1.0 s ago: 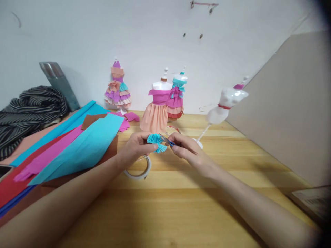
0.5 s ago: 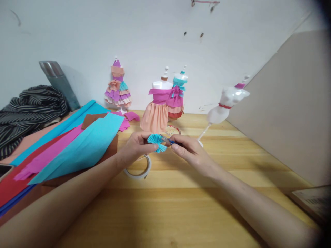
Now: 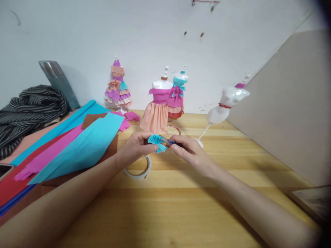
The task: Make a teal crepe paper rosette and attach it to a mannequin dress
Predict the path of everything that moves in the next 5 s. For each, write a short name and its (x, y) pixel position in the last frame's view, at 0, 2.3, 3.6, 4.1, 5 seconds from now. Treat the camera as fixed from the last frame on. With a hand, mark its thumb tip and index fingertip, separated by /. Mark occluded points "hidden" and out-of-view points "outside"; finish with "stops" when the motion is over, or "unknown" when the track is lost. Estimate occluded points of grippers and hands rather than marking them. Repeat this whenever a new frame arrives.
teal crepe paper rosette: (157, 143) (160, 148) (158, 148) (159, 149) (166, 141)
dark blue thread snips: (171, 142) (170, 144) (174, 145) (174, 146) (183, 134)
left hand: (162, 148)/(165, 143) (159, 154)/(161, 154) (158, 152)/(155, 155) (156, 153)/(155, 157) (169, 157)/(166, 152)
right hand: (168, 144)/(170, 152) (170, 145)/(177, 155) (170, 147)/(178, 154) (170, 147)/(182, 155) (170, 142)/(178, 145)

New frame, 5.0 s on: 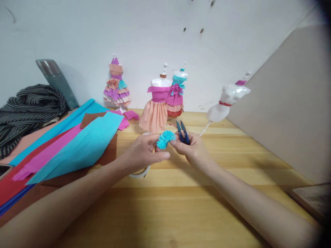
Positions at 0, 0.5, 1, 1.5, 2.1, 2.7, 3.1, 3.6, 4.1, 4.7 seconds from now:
teal crepe paper rosette: (165, 140) (163, 140) (163, 141) (162, 141) (162, 142) (162, 142) (162, 142) (162, 143) (163, 144) (166, 148)
dark blue thread snips: (182, 132) (183, 134) (178, 134) (174, 137) (173, 138) (174, 137) (173, 138) (177, 139) (182, 128) (181, 140)
left hand: (168, 156)/(165, 150) (168, 148)/(167, 145) (168, 147)/(168, 144) (166, 147)/(166, 145) (166, 148)/(165, 147) (166, 147)/(166, 146) (167, 148)/(165, 146) (164, 147)/(166, 146) (164, 148)/(164, 147) (168, 155)/(167, 137)
right hand: (169, 140)/(177, 144) (167, 142)/(174, 145) (182, 136)/(175, 147) (177, 138)/(177, 151) (175, 139)/(180, 151) (176, 138)/(179, 149) (175, 140)/(185, 152) (176, 142)/(178, 149) (186, 132)/(188, 144) (170, 149)/(182, 151)

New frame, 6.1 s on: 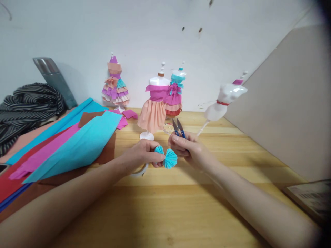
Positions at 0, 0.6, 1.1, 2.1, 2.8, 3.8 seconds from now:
teal crepe paper rosette: (166, 157) (158, 141) (156, 141) (162, 150) (162, 158) (161, 147)
dark blue thread snips: (179, 130) (180, 134) (171, 141) (178, 132) (174, 142) (180, 134)
left hand: (165, 160)/(161, 162) (157, 141)/(160, 143) (156, 140)/(160, 143) (162, 150)/(161, 156) (161, 159)/(154, 161) (170, 156)/(163, 145)
right hand: (170, 137)/(173, 146) (184, 129)/(169, 140) (172, 145)/(171, 152) (175, 140)/(167, 142) (161, 149)/(168, 153) (166, 140)/(171, 147)

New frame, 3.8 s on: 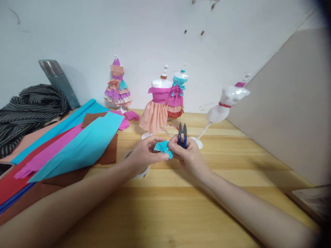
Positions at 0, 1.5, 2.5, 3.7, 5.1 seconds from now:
teal crepe paper rosette: (163, 149) (158, 146) (157, 144) stops
dark blue thread snips: (183, 136) (174, 140) (173, 146) (166, 150) (166, 150)
left hand: (172, 157)/(165, 146) (165, 148)/(162, 152) (161, 143)/(162, 144) (158, 145)/(157, 150) (159, 145)/(156, 151)
right hand: (168, 142)/(173, 148) (167, 145)/(165, 147) (174, 146)/(165, 153) (166, 147)/(161, 157) (167, 147)/(161, 157)

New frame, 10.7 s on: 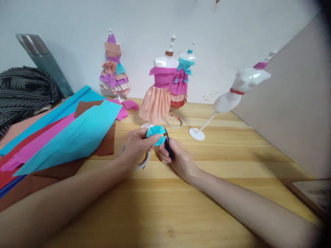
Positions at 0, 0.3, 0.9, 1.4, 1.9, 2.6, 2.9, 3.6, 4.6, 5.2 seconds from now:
dark blue thread snips: (168, 143) (168, 142) (167, 143) (167, 142) (167, 142) (167, 143) (167, 143) (172, 137) (170, 139) (170, 139)
right hand: (169, 139)/(163, 149) (169, 138)/(163, 150) (168, 139)/(164, 151) (168, 139)/(164, 151) (168, 139)/(165, 151) (169, 139)/(168, 153) (169, 139)/(167, 152) (174, 133)/(170, 146) (171, 135)/(166, 146) (171, 135)/(165, 146)

